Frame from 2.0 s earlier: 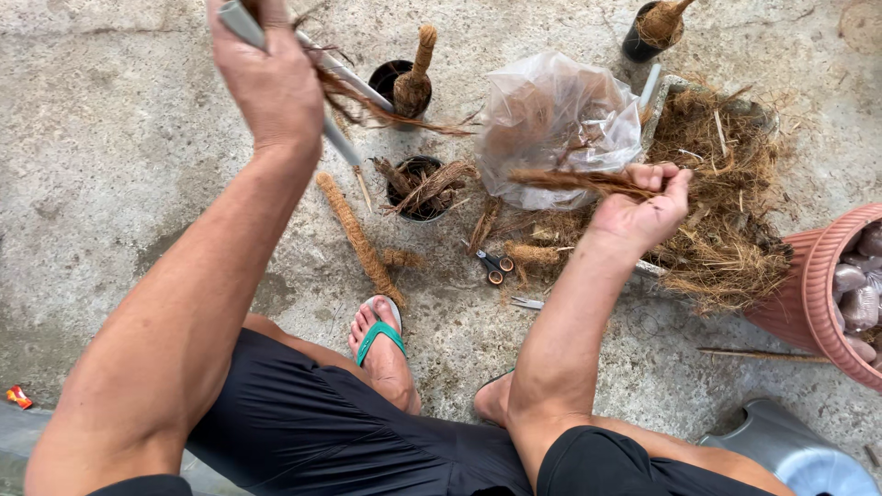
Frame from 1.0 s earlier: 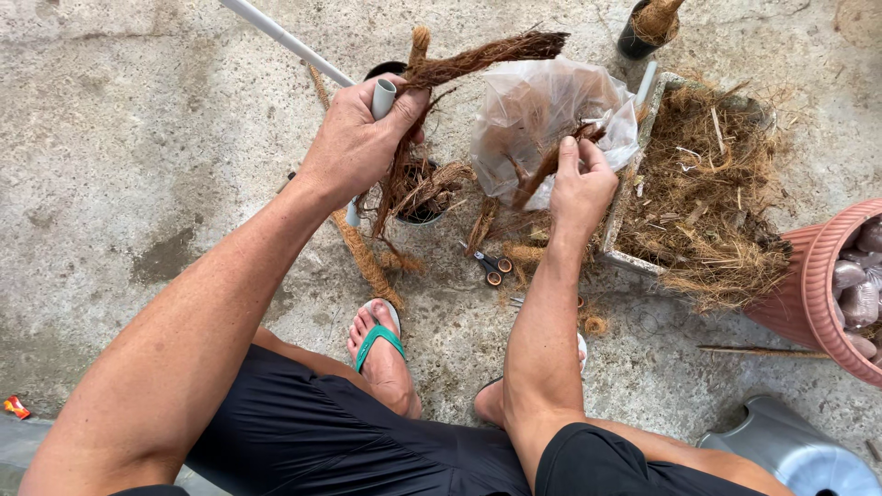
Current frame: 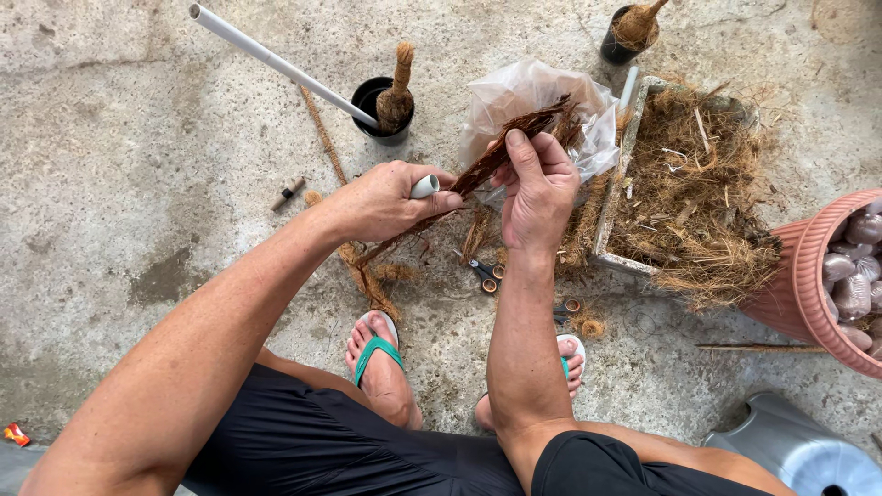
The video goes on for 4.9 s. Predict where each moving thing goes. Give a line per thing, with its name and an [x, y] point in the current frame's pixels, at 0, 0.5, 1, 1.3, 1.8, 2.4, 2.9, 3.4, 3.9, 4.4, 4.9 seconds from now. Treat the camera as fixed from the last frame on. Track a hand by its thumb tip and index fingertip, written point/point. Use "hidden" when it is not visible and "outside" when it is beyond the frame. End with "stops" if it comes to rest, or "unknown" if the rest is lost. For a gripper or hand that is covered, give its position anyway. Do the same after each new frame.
short grey PVC pipe: [420, 189] [410, 159] [431, 164] [437, 163] [448, 164] [454, 141] [456, 154] [462, 153] [456, 165] [459, 160] [462, 158]
dark brown coconut fiber strip: [475, 172] [497, 176] [477, 167] [477, 160] [478, 166] [490, 177] [489, 176] [483, 171] [488, 152] stops
left hand: [458, 203]/[456, 193] [451, 165]/[436, 159] [461, 179]/[458, 158] [472, 181]/[465, 155] [477, 190]/[475, 142] [467, 153]/[462, 140] [472, 163]/[468, 142] [468, 166]/[474, 147] [485, 181]/[476, 154] [481, 177]/[471, 148] [482, 179]/[470, 150]
right hand: [519, 136]/[517, 139] [539, 139]/[536, 126] [499, 146]/[497, 125] [503, 145]/[499, 128] [506, 147]/[507, 129] [535, 142]/[532, 126] [532, 143]/[533, 125] [517, 146]/[519, 127] [516, 146]/[516, 129] [519, 147]/[517, 135] [521, 148]/[520, 137]

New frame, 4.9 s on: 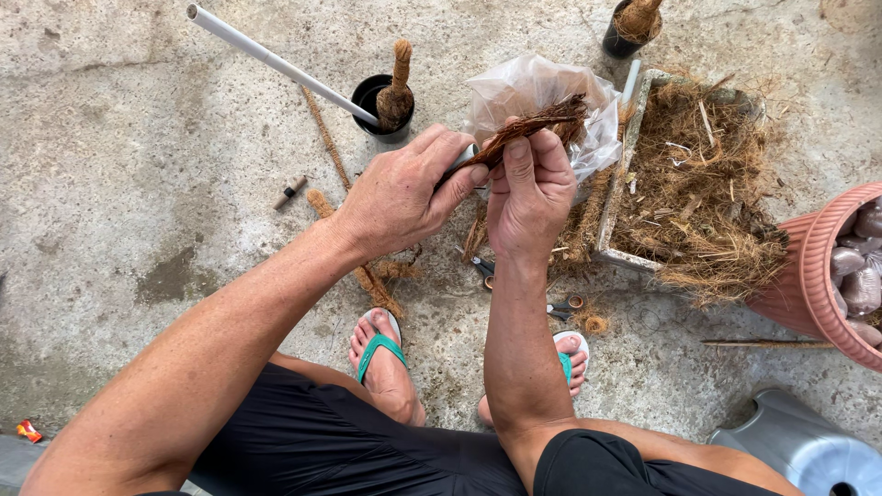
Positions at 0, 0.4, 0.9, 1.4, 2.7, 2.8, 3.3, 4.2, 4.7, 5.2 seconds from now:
short grey PVC pipe: [460, 157] [463, 155] [456, 147] hidden [435, 172] [436, 173] [440, 170] [435, 170] [426, 170] hidden
dark brown coconut fiber strip: [491, 149] [492, 150] [486, 137] [479, 147] [472, 155] [473, 155] [473, 154] [471, 158] [454, 197] [453, 186]
left hand: [482, 178]/[469, 149] [481, 177]/[467, 153] [469, 167]/[465, 156] [476, 171]/[469, 158] [474, 183]/[441, 148] [476, 183]/[448, 139] [480, 185]/[478, 129] [477, 180]/[474, 135] [465, 163]/[469, 131] [455, 160]/[463, 118]
right hand: [521, 146]/[521, 135] [522, 143]/[521, 130] [504, 146]/[520, 146] [489, 160]/[488, 131] [499, 157]/[462, 139] [500, 159]/[463, 137] [498, 157]/[472, 132] [497, 165]/[472, 134] [485, 163]/[460, 124] [469, 179]/[474, 124]

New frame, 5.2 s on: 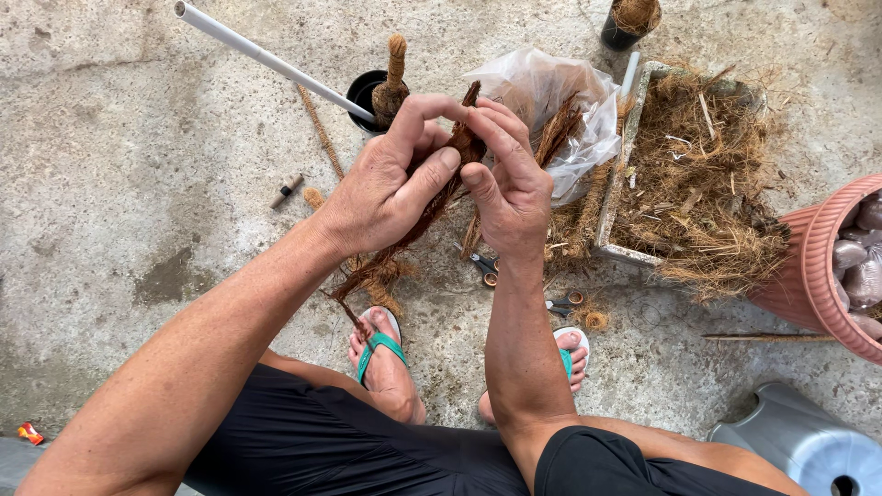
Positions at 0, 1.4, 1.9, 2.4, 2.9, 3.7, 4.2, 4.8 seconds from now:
dark brown coconut fiber strip: [448, 182] [460, 150] [472, 148] [477, 145] [478, 147] [455, 166] [431, 180] [439, 158]
left hand: [449, 156]/[457, 112] [454, 172]/[452, 152] [462, 177]/[444, 153] [459, 170]/[428, 114] [463, 182]/[468, 108] [462, 204]/[446, 137] [452, 219]/[457, 134] [464, 185]/[450, 95]
right hand: [464, 175]/[469, 117] [467, 167]/[467, 122] [482, 172]/[469, 123] [487, 165]/[483, 129] [486, 167]/[485, 131] [465, 176]/[461, 145] [434, 202]/[435, 166] [481, 153]/[461, 116]

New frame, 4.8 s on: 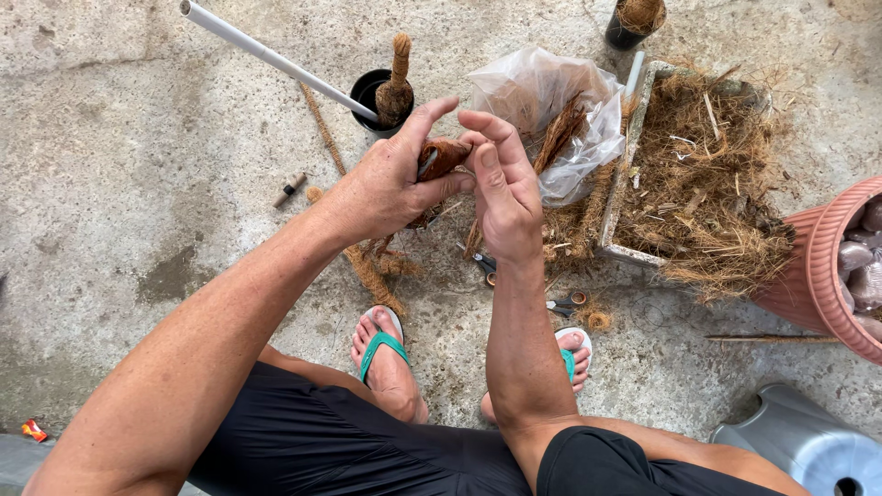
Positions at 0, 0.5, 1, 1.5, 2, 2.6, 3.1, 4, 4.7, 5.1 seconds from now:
short grey PVC pipe: [426, 164] [429, 167] [430, 168] [424, 168] [419, 160] [421, 161] [417, 164] [410, 162] [376, 151] [408, 156]
dark brown coconut fiber strip: [444, 157] [444, 155] [444, 150] [443, 150] [462, 141] [463, 143] [459, 149] [446, 189] [457, 160] [457, 135]
left hand: [468, 184]/[455, 95] [454, 182]/[460, 87] [442, 183]/[462, 114] [434, 186]/[464, 99] [467, 193]/[439, 99] [474, 184]/[461, 116] [472, 180]/[451, 125] [448, 168]/[422, 93] [428, 140]/[393, 61] [464, 162]/[454, 147]
right hand: [486, 153]/[466, 115] [455, 166]/[456, 132] [456, 160]/[463, 125] [459, 163]/[468, 126] [481, 158]/[486, 122] [483, 160]/[488, 126] [477, 177]/[481, 143] [472, 163]/[477, 132] [473, 168]/[483, 123] [473, 157]/[484, 112]

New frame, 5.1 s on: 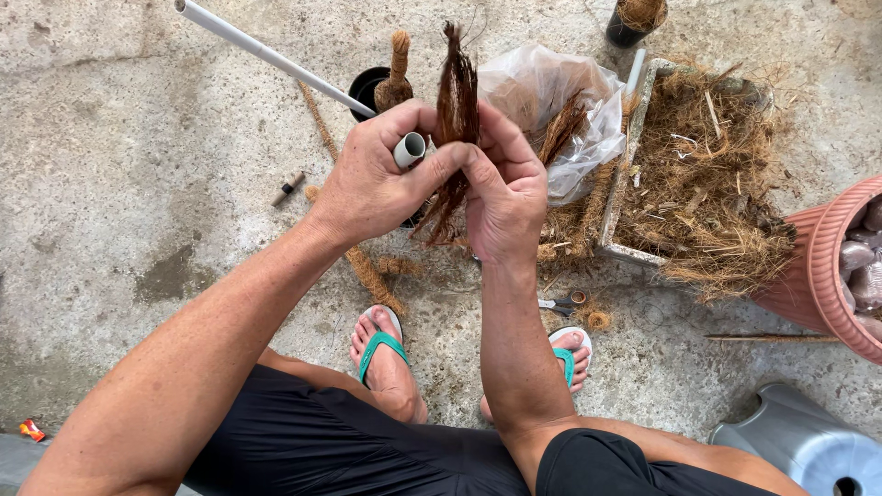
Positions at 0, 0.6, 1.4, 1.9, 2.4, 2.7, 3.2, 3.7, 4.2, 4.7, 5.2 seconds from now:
short grey PVC pipe: [407, 152] [418, 144] [380, 119] [315, 152] [271, 141] [354, 122] [400, 124] [396, 125] [407, 141] [392, 160] [434, 188]
dark brown coconut fiber strip: [456, 131] [458, 156] [430, 118] [417, 143] [374, 97] [388, 95] [439, 100] [453, 64] [479, 97] [493, 148] [461, 181]
dark reddish coconut fiber strands: hidden hidden [415, 165] [411, 189] [482, 188] [486, 206] [367, 345] stops
left hand: [464, 158]/[454, 142] [458, 145]/[452, 142] [407, 122]/[393, 130] [377, 130]/[374, 136] [332, 100]/[332, 103] [375, 131]/[368, 137] [436, 127]/[429, 143] [447, 117]/[456, 115] [459, 144]/[463, 140] [420, 188]/[428, 136] [417, 195]/[457, 175]
right hand: [472, 154]/[484, 107] [482, 147]/[475, 135] [489, 143]/[486, 130] [479, 165]/[474, 155] [555, 155]/[554, 145] [528, 168]/[535, 155] [486, 120]/[481, 104] [440, 66]/[432, 60] [493, 66]/[486, 57] [522, 101]/[513, 90] [478, 167]/[469, 145]

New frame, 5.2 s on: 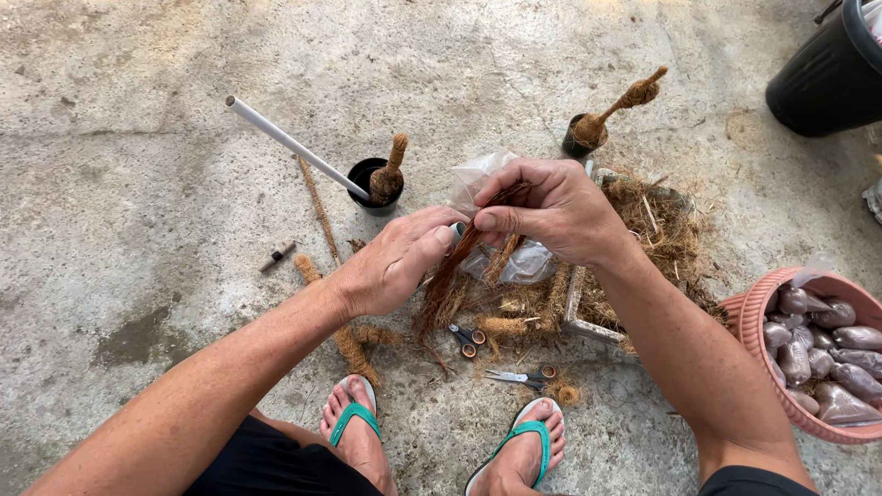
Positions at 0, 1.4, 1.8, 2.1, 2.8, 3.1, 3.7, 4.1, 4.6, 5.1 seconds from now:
short grey PVC pipe: [453, 233] [451, 260] [455, 264] [456, 256] [446, 235] [446, 231] [443, 241] [446, 241] [450, 223] [447, 211]
dark brown coconut fiber strip: [475, 227] [477, 248] [476, 252] [479, 249] [469, 210] [469, 221] [474, 222] [481, 220] [480, 211] [467, 208]
light brown coconut fiber strip: [502, 258] [502, 258] [502, 258] [502, 258] [502, 258] [502, 258] [502, 258] [502, 258] [519, 231] [525, 221]
left hand: [445, 234]/[468, 226] [475, 287]/[480, 259] [468, 285]/[472, 262] [463, 276]/[460, 237] [454, 255]/[443, 218] [457, 248]/[445, 218] [471, 256]/[461, 187] [476, 255]/[479, 194] [462, 237]/[450, 226] [460, 225]/[450, 217]
right hand: [490, 217]/[481, 202] [484, 251]/[477, 236] [482, 251]/[474, 235] [483, 242]/[473, 213] [471, 231]/[476, 209] [478, 229]/[471, 209] [476, 254]/[473, 218] [478, 247]/[480, 214] [475, 231]/[473, 205] [502, 242]/[511, 245]

